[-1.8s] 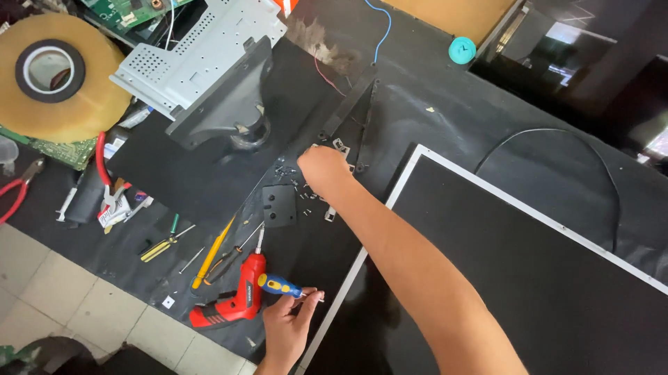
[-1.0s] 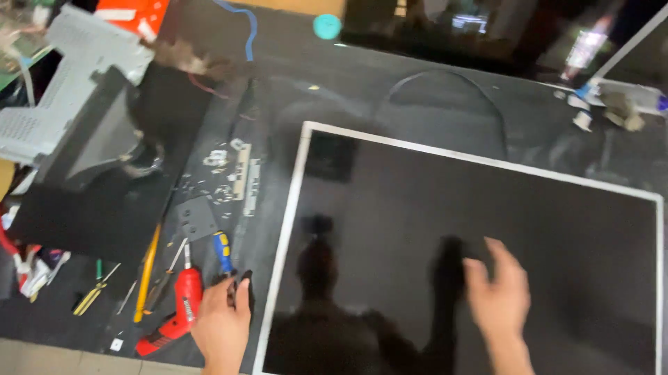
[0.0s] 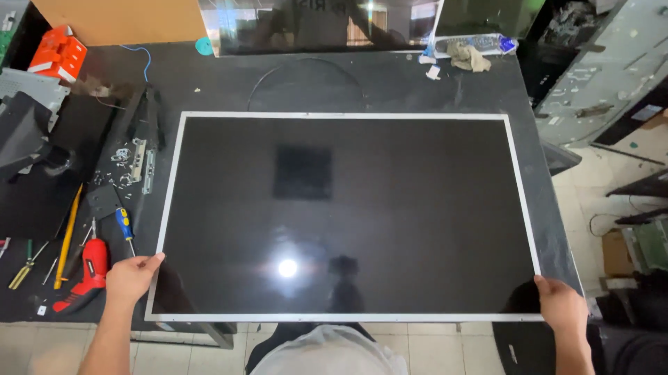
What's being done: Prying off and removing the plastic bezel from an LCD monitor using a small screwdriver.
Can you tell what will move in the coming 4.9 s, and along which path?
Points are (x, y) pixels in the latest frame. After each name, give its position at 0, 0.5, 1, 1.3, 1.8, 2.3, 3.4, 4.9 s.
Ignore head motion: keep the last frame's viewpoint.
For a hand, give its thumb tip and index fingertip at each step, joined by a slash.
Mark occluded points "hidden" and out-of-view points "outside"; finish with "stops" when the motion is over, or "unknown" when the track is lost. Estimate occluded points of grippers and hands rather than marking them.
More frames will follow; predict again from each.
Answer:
left hand: (161, 253)/(155, 264) (161, 258)/(154, 268) (170, 228)/(163, 231) (170, 219)/(167, 218) (172, 245)/(159, 245) (269, 320)/(266, 312) (150, 288)/(151, 285) (168, 225)/(165, 227)
right hand: (542, 275)/(539, 286) (545, 283)/(538, 284) (527, 231)/(529, 236) (528, 225)/(526, 230) (503, 245)/(509, 243) (389, 322)/(393, 313) (390, 323)/(395, 314) (540, 258)/(543, 268)

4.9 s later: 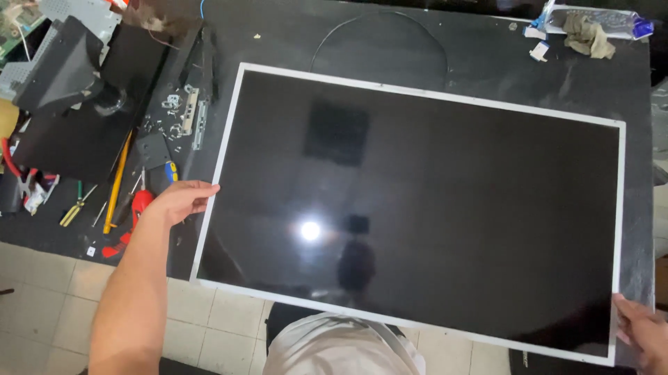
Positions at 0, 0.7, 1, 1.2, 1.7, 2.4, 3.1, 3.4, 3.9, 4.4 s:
silver-white rectangular monitor bezel: (417, 208) (416, 203) (407, 196) (407, 196) (416, 179) (420, 166) (409, 176) (415, 174) (404, 179) (412, 176)
left hand: (219, 188)/(215, 189) (220, 183)/(214, 190) (223, 140)/(211, 133) (329, 93)/(326, 77) (369, 80)/(362, 79) (369, 73)/(365, 74) (366, 80)/(360, 78) (361, 81)/(357, 79) stops
right hand: (615, 293)/(616, 304) (615, 285)/(614, 302) (631, 262)/(635, 289) (575, 185)/(588, 177) (472, 91)/(475, 95) (482, 92)/(483, 93) (567, 112)/(581, 114) (573, 110)/(581, 114) (625, 134)/(623, 143) (629, 144)/(627, 153)

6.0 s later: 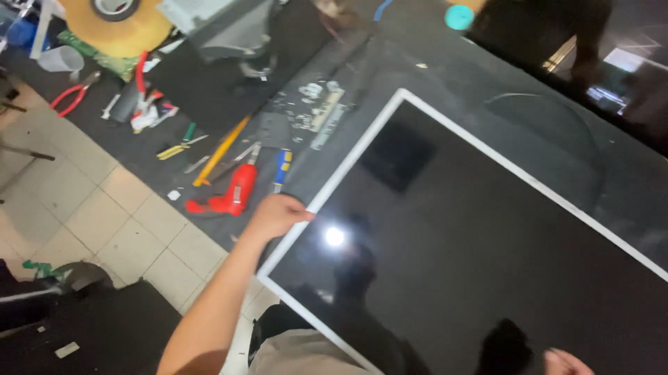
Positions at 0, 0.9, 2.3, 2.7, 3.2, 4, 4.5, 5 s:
silver-white rectangular monitor bezel: (480, 266) (336, 202) (322, 195) (316, 198) (328, 206) (336, 205) (348, 198) (337, 191)
left hand: (314, 216)/(302, 218) (276, 240)/(280, 241) (253, 258)/(255, 259) (249, 261)/(252, 262) (260, 265)/(260, 268) (301, 211)/(299, 214) (303, 212)/(302, 214) (298, 209)/(296, 214)
right hand: (526, 345)/(531, 341) (296, 205)/(296, 197) (282, 217)/(285, 214) (280, 231)/(280, 226) (297, 224)/(293, 218) (309, 188)/(312, 182) (353, 138)/(354, 132) (341, 137)/(345, 134)

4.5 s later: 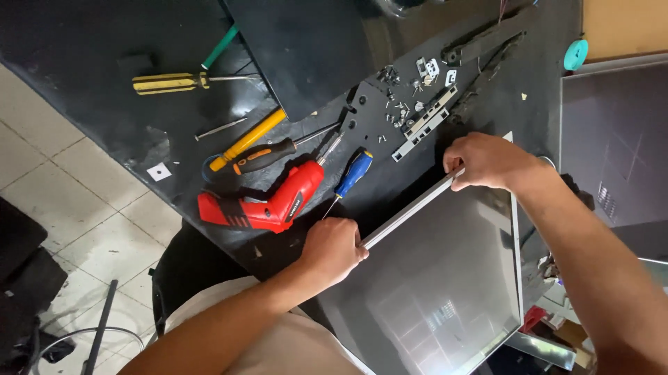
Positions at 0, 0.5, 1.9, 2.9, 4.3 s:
silver-white rectangular monitor bezel: (438, 276) (436, 271) (438, 279) (471, 328) (428, 305)
left hand: (363, 252)/(354, 247) (363, 251)/(352, 250) (364, 248)/(353, 245) (385, 271)/(375, 255) (352, 213)/(347, 191)
right hand: (451, 188)/(448, 174) (445, 189)/(444, 179) (447, 183)/(444, 175) (477, 211)/(489, 181) outside

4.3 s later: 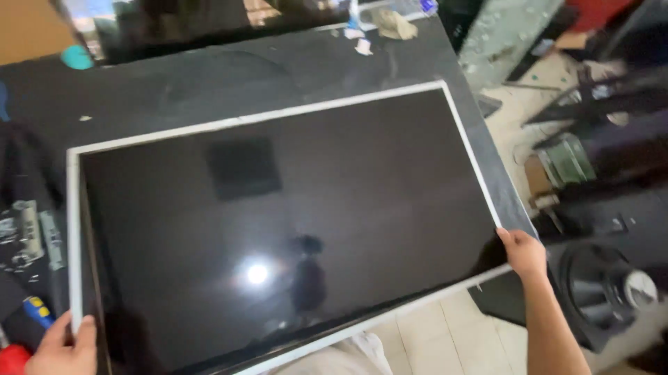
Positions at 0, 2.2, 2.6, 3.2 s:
silver-white rectangular monitor bezel: (292, 234) outside outside outside
right hand: (501, 230)/(505, 246) outside outside outside

